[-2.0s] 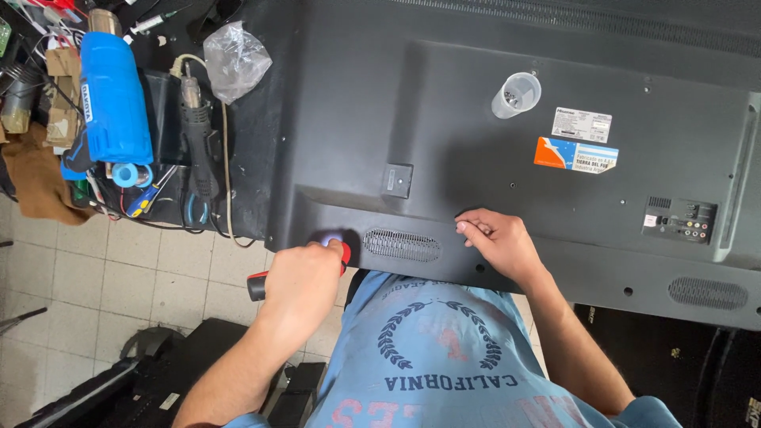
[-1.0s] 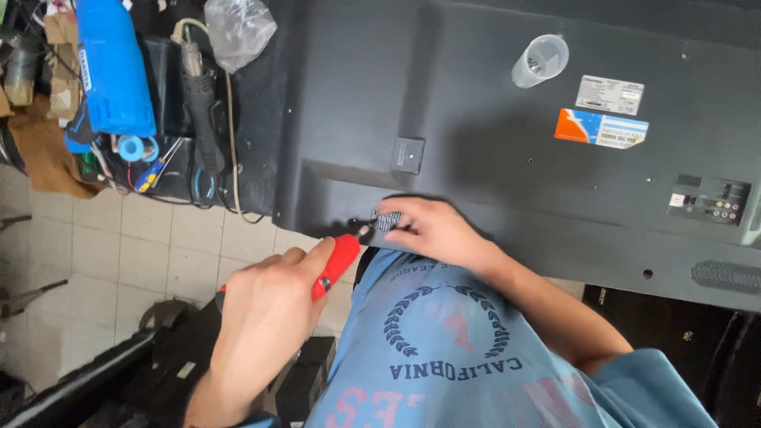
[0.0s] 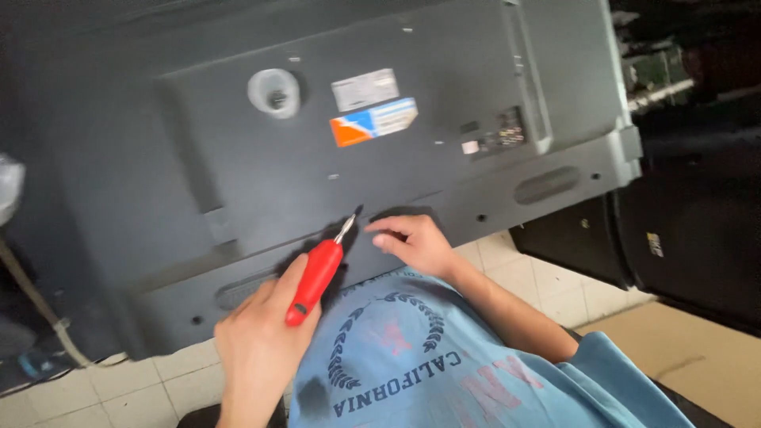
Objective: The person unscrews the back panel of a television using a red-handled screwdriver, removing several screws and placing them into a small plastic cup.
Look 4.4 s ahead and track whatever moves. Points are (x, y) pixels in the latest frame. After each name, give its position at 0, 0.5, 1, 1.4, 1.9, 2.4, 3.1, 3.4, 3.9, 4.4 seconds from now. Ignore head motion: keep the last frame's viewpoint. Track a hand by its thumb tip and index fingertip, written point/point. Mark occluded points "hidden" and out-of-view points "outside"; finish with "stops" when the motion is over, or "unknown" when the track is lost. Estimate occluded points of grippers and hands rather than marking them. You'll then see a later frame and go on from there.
red electric screwdriver: (315, 278) (439, 205) (284, 56) (274, 4) (279, 5) (281, 8) (288, 1) outside (286, 5) outside
left hand: (303, 297)/(304, 258) (427, 225)/(429, 187) (300, 80)/(275, 63) (277, 40)/(256, 24) (273, 36)/(258, 36) (277, 38)/(264, 35) (283, 41)/(272, 24) (279, 40)/(271, 25) (281, 36)/(267, 23) (286, 16)/outside
right hand: (377, 240)/(367, 231) (450, 186)/(440, 185) (316, 53)/(298, 40) (319, 47)/(276, 50) (317, 48)/(274, 45) (303, 56)/(282, 44) (305, 51)/(293, 50) (304, 50)/(290, 49) (303, 50)/(286, 45) (299, 34)/(298, 36)

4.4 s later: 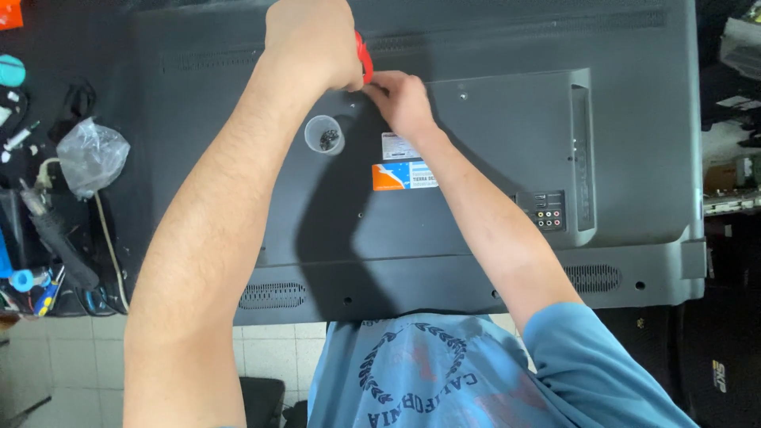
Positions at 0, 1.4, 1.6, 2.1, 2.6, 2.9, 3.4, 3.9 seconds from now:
red electric screwdriver: (364, 57) (485, 58) (460, 59) (397, 61) (398, 63) (399, 62) (395, 61) (393, 65)
left hand: (344, 77)/(336, 61) (460, 76)/(463, 55) (459, 76)/(466, 65) (459, 69)/(472, 58) (457, 68)/(473, 61) (457, 68)/(473, 60) (459, 71)/(469, 61) (466, 71)/(473, 67)
right hand: (361, 86)/(360, 87) (479, 110)/(463, 84) (479, 109)/(471, 102) (470, 99)/(476, 102) (470, 98)/(479, 104) (471, 98)/(482, 105) (470, 96)/(472, 101) (461, 82)/(490, 103)

